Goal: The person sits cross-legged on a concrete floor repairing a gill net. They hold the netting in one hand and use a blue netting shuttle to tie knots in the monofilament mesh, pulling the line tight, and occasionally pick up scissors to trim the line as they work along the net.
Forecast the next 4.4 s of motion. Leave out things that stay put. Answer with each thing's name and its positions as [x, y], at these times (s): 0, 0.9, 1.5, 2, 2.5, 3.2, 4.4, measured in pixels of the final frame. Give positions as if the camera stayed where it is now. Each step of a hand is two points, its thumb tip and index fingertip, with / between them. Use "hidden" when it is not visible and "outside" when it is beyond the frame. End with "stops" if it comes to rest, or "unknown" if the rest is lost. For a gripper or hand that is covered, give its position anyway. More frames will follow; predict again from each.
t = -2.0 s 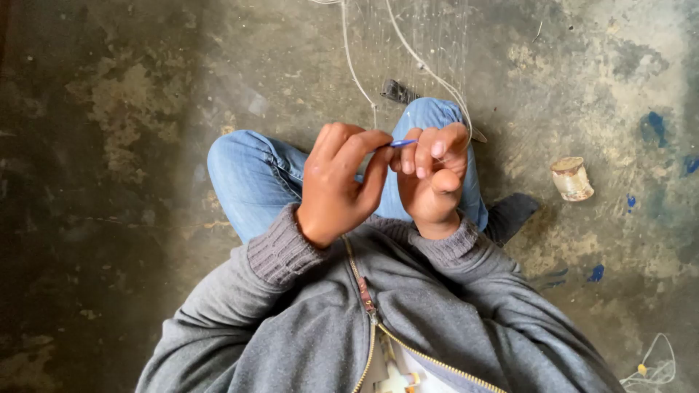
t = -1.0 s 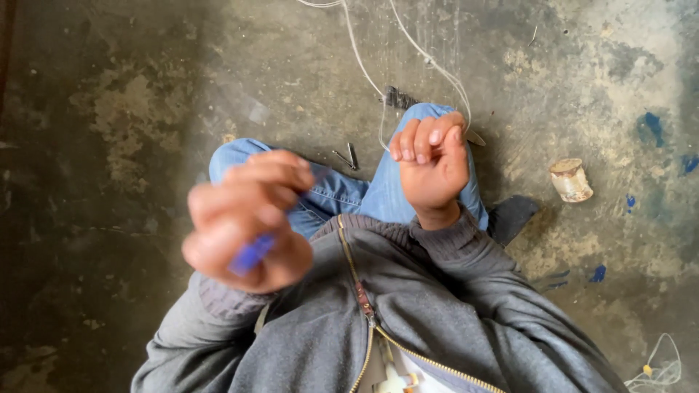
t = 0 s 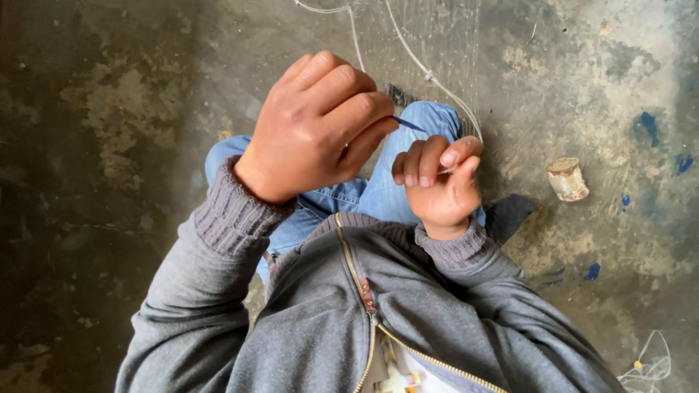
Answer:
blue netting shuttle: [402, 122] [446, 275] [394, 141] [407, 148] [256, 247] [399, 239] [446, 227]
monofilament gill net with white cord: [426, 68] [424, 66] [420, 66] [427, 67] [431, 61] [431, 60] [443, 62]
left hand: [400, 113]/[384, 110] [421, 262]/[437, 260] [383, 142]/[380, 131] [395, 146]/[396, 137] [280, 233]/[267, 245] [399, 231]/[420, 227] [418, 226]/[438, 193]
right hand: [472, 162]/[446, 164] [413, 156]/[445, 148] [460, 184]/[448, 149] [456, 180]/[449, 147] [458, 148]/[452, 146] [432, 152]/[457, 149] [450, 137]/[460, 147]

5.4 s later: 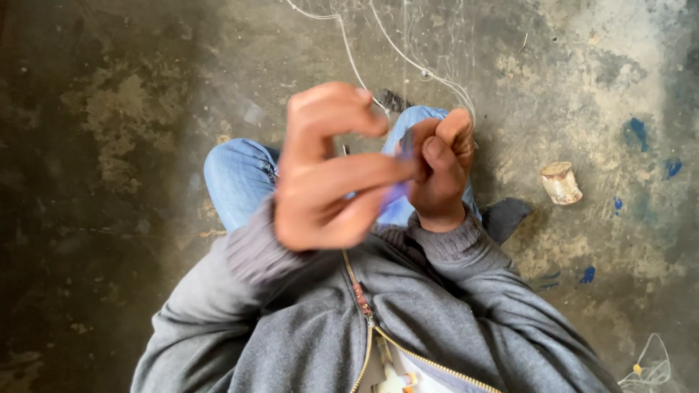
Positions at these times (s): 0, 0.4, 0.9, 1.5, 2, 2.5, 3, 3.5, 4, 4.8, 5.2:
blue netting shuttle: [393, 196] [218, 158] [372, 166] [433, 166] [325, 210] [440, 235] [400, 129] [382, 125] [422, 139] [460, 257] [483, 329]
monofilament gill net with white cord: [421, 63] [437, 60] [425, 66] [408, 66] [428, 60] [425, 60] [415, 60] [422, 65] [411, 67] [478, 55] [499, 43]
left hand: [390, 182]/[399, 168] [221, 177]/[230, 167] [371, 182]/[384, 163] [407, 166]/[418, 148] [330, 215]/[342, 203] [416, 223]/[443, 211] [383, 120]/[383, 120] [376, 126]/[374, 121] [402, 140]/[408, 125] outside/[454, 378] [349, 140]/[352, 131]
right hand: [428, 141]/[443, 150] [417, 141]/[452, 142] [442, 184]/[439, 158] [445, 146]/[420, 160] [406, 136]/[425, 133] [409, 128]/[411, 128] [436, 123]/[423, 145] [430, 140]/[410, 148] [416, 133]/[403, 138] [599, 122]/[594, 110] [634, 123]/[631, 106]

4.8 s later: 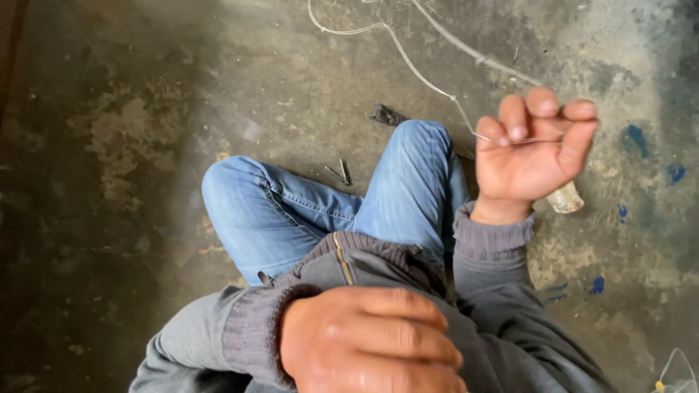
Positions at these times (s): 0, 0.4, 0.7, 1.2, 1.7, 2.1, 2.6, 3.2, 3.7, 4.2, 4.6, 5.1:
blue netting shuttle: [449, 259] [475, 335] stops
monofilament gill net with white cord: [464, 60] [485, 48] [490, 35] [485, 25] [456, 49] [458, 51] [460, 55] [454, 52] [453, 49] [449, 49] [444, 44] [329, 2]
metal nail clipper: [343, 172] [343, 172] [335, 163] [357, 157] [417, 140] [418, 130] [436, 128] [436, 119] [436, 115] [435, 107] [339, 123] [228, 142]
left hand: outside/[446, 384] [344, 150]/[347, 141] [351, 180]/[352, 177] [353, 147]/[351, 141] [421, 104]/[444, 102] [408, 87]/[444, 112] [439, 98]/[455, 131] [436, 88]/[454, 117] [433, 84]/[451, 111] [428, 84]/[448, 108] [394, 89]/[408, 109] [221, 123]/[248, 130]
right hand: [590, 120]/[582, 108] [626, 121]/[620, 104] [621, 110]/[609, 95] [545, 110]/[549, 104] [468, 89]/[499, 85] [465, 97]/[501, 84] [459, 100]/[490, 80] [457, 99]/[483, 79] [457, 96]/[483, 78] [452, 95]/[479, 76] [494, 95]/[501, 72] [499, 41]/[488, 37]

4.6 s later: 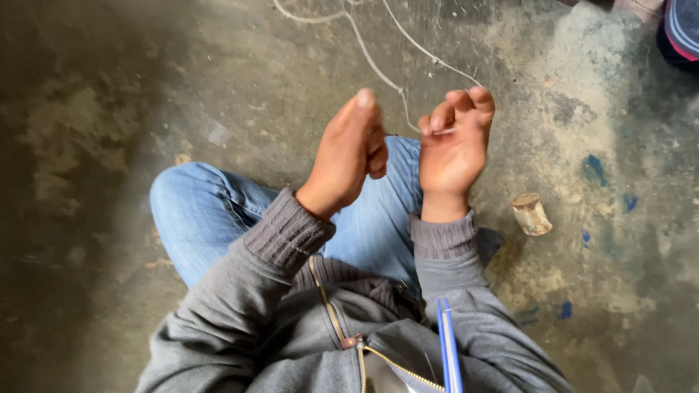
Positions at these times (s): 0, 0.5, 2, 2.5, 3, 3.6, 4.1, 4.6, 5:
monofilament gill net with white cord: [421, 60] [308, 8] outside [266, 36] outside outside [288, 8] [279, 33] [287, 32]
metal nail clipper: [313, 125] [186, 137] [16, 141] [122, 166] [226, 107] [306, 88] [218, 124] [232, 113] [222, 112]
left hand: [370, 99]/[383, 121] [181, 120]/[212, 130] [6, 110]/[51, 133] [126, 139]/[151, 164] [241, 97]/[256, 110] [327, 72]/[333, 66] [220, 101]/[231, 95] [252, 98]/[249, 89] [244, 99]/[240, 93]
right hand: [468, 113]/[475, 91] [473, 66]/[462, 61] [360, 43]/[362, 42] [688, 29]/outside [339, 59]/[319, 55] [328, 69]/[328, 66] [405, 64]/[399, 59] [376, 109]/[373, 92] [430, 81]/[423, 73]

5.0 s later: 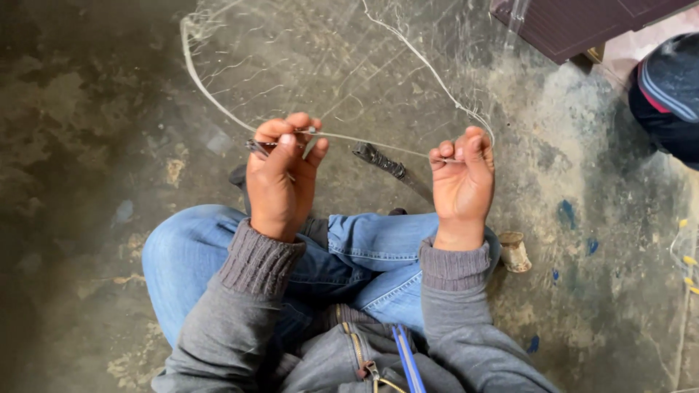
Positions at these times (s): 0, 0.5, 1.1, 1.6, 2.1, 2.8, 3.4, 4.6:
monofilament gill net with white cord: [344, 71] [367, 78] [369, 87] [363, 91] [349, 95] [360, 98] [363, 106] [414, 107]
metal nail clipper: [263, 147] [264, 153] [285, 168] [278, 166] [258, 164] [236, 173] [227, 163] [328, 154]
left hand: [289, 137]/[286, 130] [284, 135]/[291, 123] [319, 154]/[322, 140] [316, 149]/[314, 139] [289, 143]/[291, 136] [275, 150]/[285, 140] [250, 140]/[266, 137] [322, 154]/[322, 154]
right hand: [476, 140]/[470, 131] [484, 147]/[481, 132] [496, 165]/[462, 139] [504, 178]/[508, 167] [471, 164]/[460, 142] [485, 149]/[480, 141] [480, 170]/[473, 166] [404, 163]/[427, 178]

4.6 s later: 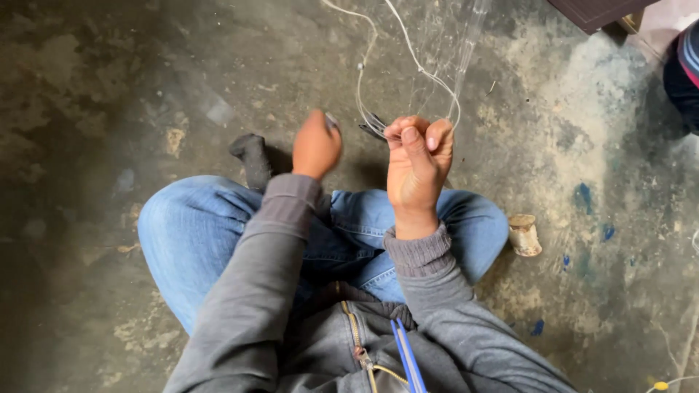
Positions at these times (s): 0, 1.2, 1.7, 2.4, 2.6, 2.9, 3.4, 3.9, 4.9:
blue netting shuttle: [407, 357] [560, 211] [378, 112] [370, 118] [372, 120] [378, 126] [365, 117] [258, 86] [171, 64]
monofilament gill net with white cord: [421, 66] [418, 55] [421, 57] [424, 61] [425, 61] [430, 63] [434, 63] [440, 66] [443, 67]
metal nail clipper: [330, 121] [341, 161] stops
left hand: [325, 123]/[325, 123] [527, 214]/[519, 204] [386, 126]/[395, 122] [390, 130]/[392, 118] [392, 133]/[394, 121] [396, 137]/[399, 128] [384, 134]/[392, 131] [266, 84]/[288, 84] [178, 59]/[226, 72]
right hand: [408, 129]/[432, 146] [406, 131]/[421, 135] [402, 134]/[429, 147] [402, 139]/[427, 156] [405, 140]/[430, 158] [409, 142]/[433, 160] [416, 137]/[445, 155] [428, 137]/[453, 148] [430, 146]/[453, 152]

